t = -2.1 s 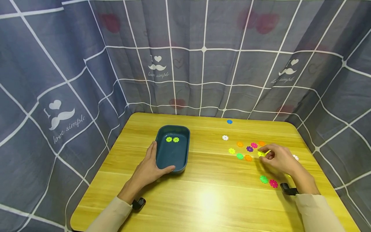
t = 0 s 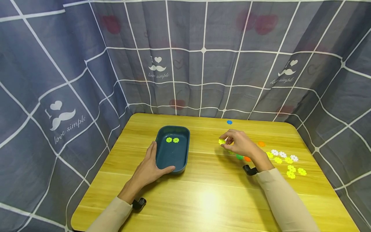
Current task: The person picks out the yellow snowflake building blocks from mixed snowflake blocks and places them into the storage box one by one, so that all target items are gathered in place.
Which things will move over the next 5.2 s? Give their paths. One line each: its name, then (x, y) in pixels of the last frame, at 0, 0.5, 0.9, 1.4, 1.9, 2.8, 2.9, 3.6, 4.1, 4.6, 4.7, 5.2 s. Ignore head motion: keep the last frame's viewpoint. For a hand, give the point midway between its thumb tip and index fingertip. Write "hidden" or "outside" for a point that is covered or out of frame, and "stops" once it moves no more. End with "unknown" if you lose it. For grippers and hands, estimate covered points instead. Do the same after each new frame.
yellow snowflake block: (222, 142) (214, 141) (209, 140) (201, 138) (194, 137) (178, 136) (176, 137) (169, 136) (166, 138) (165, 139) (165, 140) (167, 146)
right hand: (221, 144) (213, 143) (208, 142) (200, 140) (192, 138) (175, 138) (173, 138) (166, 138) (163, 139) stops

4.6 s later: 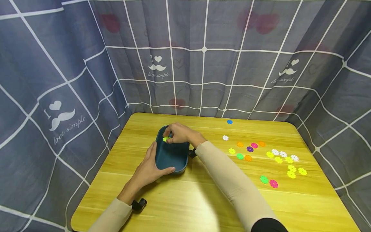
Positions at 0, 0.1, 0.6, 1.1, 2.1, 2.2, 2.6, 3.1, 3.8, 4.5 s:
yellow snowflake block: (165, 139) (165, 140) (167, 146) stops
right hand: (162, 140) (162, 140) (162, 140) (166, 139) (183, 139) (186, 139) (197, 142) (212, 147) (242, 157) (269, 169)

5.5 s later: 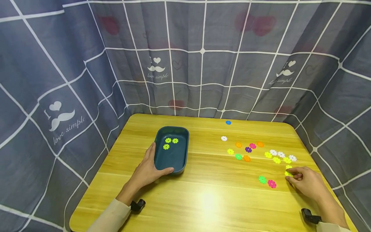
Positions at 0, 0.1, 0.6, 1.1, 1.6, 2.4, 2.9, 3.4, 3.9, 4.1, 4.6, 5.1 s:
yellow snowflake block: (288, 174) (288, 174) (287, 174) (286, 175) (287, 176) (285, 173) (281, 170) (274, 167) (267, 165) (265, 165) (257, 164) (251, 162)
right hand: (288, 176) (288, 176) (287, 176) (287, 177) (288, 178) (287, 176) (281, 173) (274, 171) (267, 170) (265, 170) (257, 167) (250, 165)

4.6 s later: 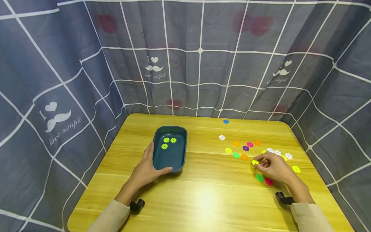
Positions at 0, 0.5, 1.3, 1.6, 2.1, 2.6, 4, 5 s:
yellow snowflake block: (255, 162) (248, 161) (234, 155) (230, 153) (221, 149) (211, 146) (189, 138) (178, 137)
right hand: (254, 166) (248, 164) (234, 158) (229, 156) (219, 152) (209, 148) (186, 140) (175, 139)

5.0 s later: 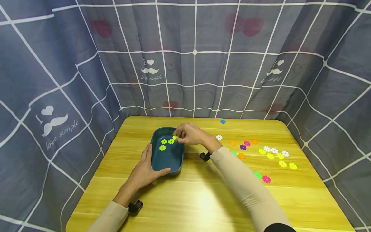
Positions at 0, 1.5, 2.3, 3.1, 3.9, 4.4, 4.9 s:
yellow snowflake block: (175, 137) (168, 139) (170, 147) stops
right hand: (172, 140) (165, 142) (166, 142) (168, 142) (172, 142) (182, 142) (191, 143)

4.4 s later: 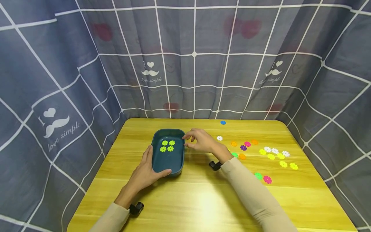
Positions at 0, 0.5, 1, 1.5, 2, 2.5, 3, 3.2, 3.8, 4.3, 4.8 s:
right hand: (182, 143) (192, 144) (199, 145) (206, 145) (214, 146) (222, 149) (224, 152) stops

